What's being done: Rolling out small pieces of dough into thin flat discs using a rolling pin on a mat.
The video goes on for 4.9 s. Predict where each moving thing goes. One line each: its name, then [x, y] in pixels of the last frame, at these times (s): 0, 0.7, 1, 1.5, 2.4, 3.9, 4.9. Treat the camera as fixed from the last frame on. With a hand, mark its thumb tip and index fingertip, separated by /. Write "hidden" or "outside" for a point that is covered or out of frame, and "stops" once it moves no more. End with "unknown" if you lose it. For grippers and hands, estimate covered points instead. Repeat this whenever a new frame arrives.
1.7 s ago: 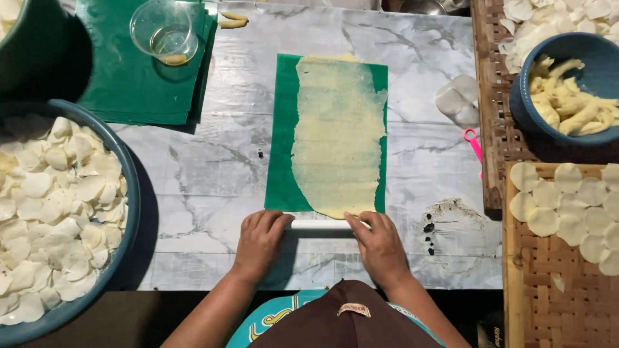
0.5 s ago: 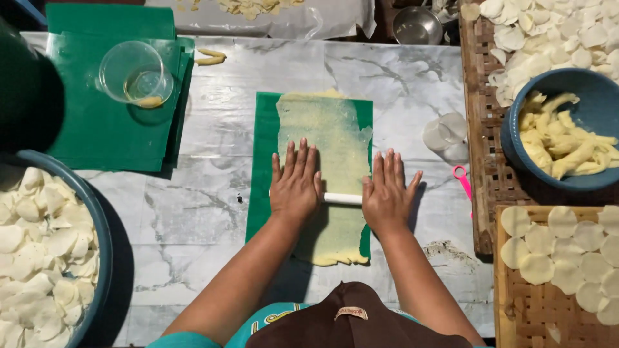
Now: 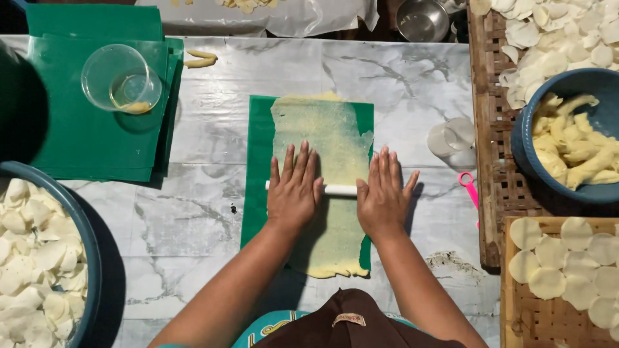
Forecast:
white rolling pin: [334, 190] [340, 156] [343, 144] [345, 127] [350, 100] [318, 191] [310, 205]
yellow dough strip: hidden hidden hidden hidden hidden [580, 102] [365, 197]
left hand: [323, 179]/[314, 151] [332, 137]/[323, 109] [335, 120]/[326, 86] [331, 99]/[320, 72] [329, 65]/[319, 36] [304, 216]/[303, 216] [364, 215]/[368, 203]
right hand: [357, 180]/[375, 155] [362, 143]/[381, 119] [365, 122]/[387, 97] [366, 102]/[383, 78] [367, 93]/[383, 89] [559, 102]/[572, 107] [377, 210]/[388, 202]

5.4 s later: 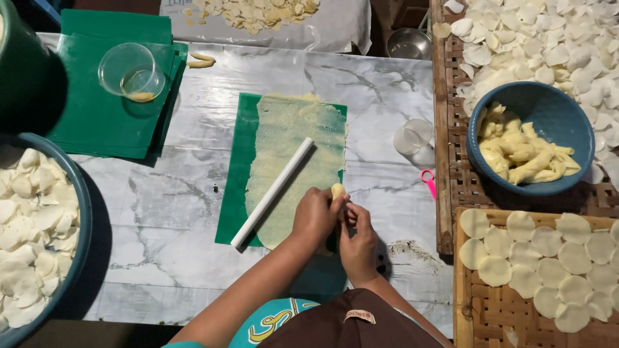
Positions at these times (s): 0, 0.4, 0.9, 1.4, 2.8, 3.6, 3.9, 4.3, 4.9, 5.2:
white rolling pin: [273, 192] [273, 192] [283, 187] [349, 193] [344, 199] [337, 189] [337, 201] [338, 212] [331, 207] [334, 203]
left hand: [349, 199]/[335, 202] [340, 195]/[330, 182] [263, 215]/[260, 199] [319, 183]/[323, 166] [313, 182]/[311, 156] [316, 166]/[311, 142] [314, 197]/[311, 173] [311, 201]/[309, 178] [308, 195]/[304, 171] [312, 173]/[302, 147]
right hand: [343, 220]/[348, 206] [337, 220]/[334, 218] [356, 203]/[358, 189] [363, 182]/[371, 192] [360, 212]/[362, 197] [357, 182]/[373, 162] [362, 208]/[365, 188] [356, 219]/[365, 195] [355, 205]/[372, 186] [361, 176]/[375, 155]

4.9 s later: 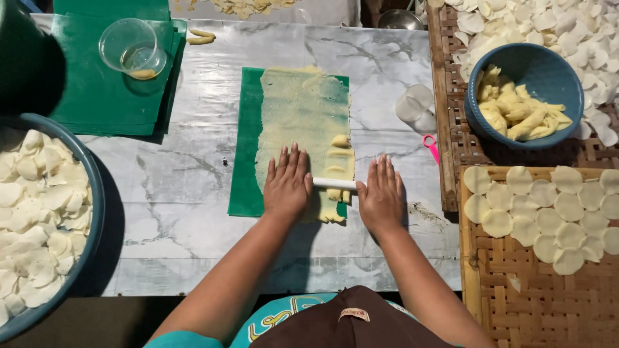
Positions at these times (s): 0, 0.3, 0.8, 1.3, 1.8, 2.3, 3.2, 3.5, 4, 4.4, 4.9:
white rolling pin: [335, 184] [337, 180] [339, 192] [338, 219] [338, 205] [333, 171] [338, 144] [339, 160] [333, 143] [332, 157] [327, 143]
left hand: [309, 175]/[303, 152] [312, 152]/[299, 127] [314, 159]/[302, 133] [313, 220]/[307, 194] [300, 212]/[305, 198] [308, 143]/[299, 120] [302, 144]/[315, 133] [301, 163]/[309, 152] [307, 112]/[298, 92] [303, 152]/[295, 129] [312, 123]/[298, 99]
right hand: [357, 182]/[373, 162] [361, 153]/[373, 131] [364, 164]/[381, 147] [366, 221]/[368, 197] [374, 217]/[361, 203] [353, 152]/[362, 129] [364, 151]/[361, 130] [373, 168]/[365, 150] [346, 125]/[351, 104] [344, 163]/[357, 135] [340, 129]/[354, 100]

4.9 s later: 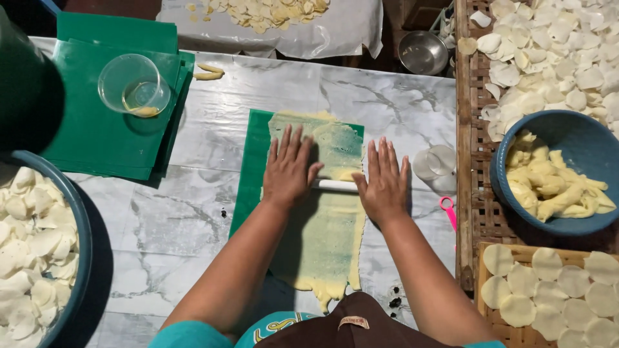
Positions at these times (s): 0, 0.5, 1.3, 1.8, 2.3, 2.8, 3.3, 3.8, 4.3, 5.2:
white rolling pin: [338, 186] [345, 170] [344, 182] [343, 153] [345, 152] [346, 148] [349, 131] [347, 144] [351, 115] [340, 214]
left hand: [324, 164]/[311, 135] [325, 172]/[328, 143] [316, 186]/[315, 159] [326, 118]/[314, 91] [317, 155]/[324, 138] [325, 142]/[324, 120] [325, 107]/[319, 82] [322, 132]/[317, 108] [332, 66]/[317, 57] [318, 217]/[305, 185]
right hand: [352, 173]/[370, 143] [360, 176]/[375, 148] [351, 198]/[371, 168] [357, 129]/[372, 107] [373, 165]/[374, 138] [363, 147]/[379, 126] [367, 113]/[380, 95] [362, 143]/[383, 120] [376, 79]/[383, 68] [355, 216]/[374, 187]

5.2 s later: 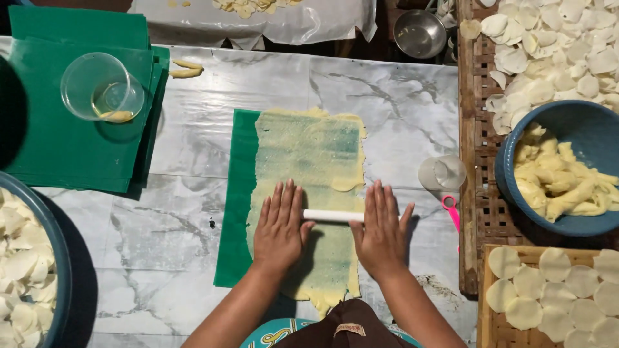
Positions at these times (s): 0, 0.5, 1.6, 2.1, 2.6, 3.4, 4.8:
white rolling pin: [337, 217] [339, 174] [337, 143] [345, 120] [344, 177] [345, 168] [340, 188]
left hand: [313, 221]/[299, 188] [317, 129]/[305, 99] [311, 126]/[297, 100] [322, 124]/[315, 105] [313, 180]/[311, 156] [317, 153]/[308, 126] [307, 148]/[297, 130]
right hand: [352, 218]/[370, 187] [357, 143]/[371, 117] [353, 135]/[375, 109] [359, 91]/[376, 93] [356, 192]/[371, 163] [353, 176]/[375, 148] [371, 157]/[375, 140]

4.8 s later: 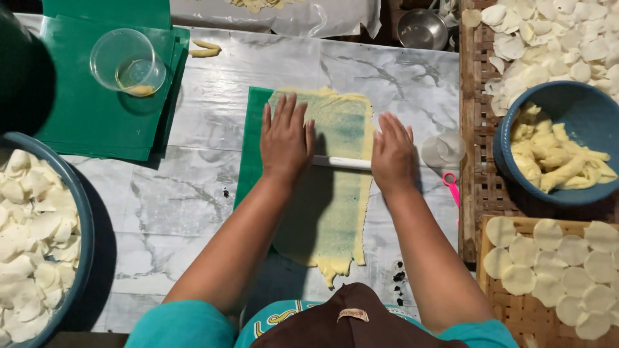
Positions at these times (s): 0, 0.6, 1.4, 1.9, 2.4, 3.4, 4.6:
white rolling pin: [344, 163] [343, 196] [341, 223] [338, 257] [337, 243] [340, 249] [325, 216]
left hand: [315, 122]/[306, 104] [310, 169]/[300, 145] [313, 182]/[299, 154] [311, 255]/[303, 225] [305, 250]/[308, 226] [309, 252]/[311, 238] [290, 245]/[296, 240]
right hand: [376, 134]/[380, 118] [371, 173]/[379, 154] [367, 189]/[379, 164] [364, 258]/[373, 230] [368, 260]/[365, 237] [516, 206]/[502, 203] outside

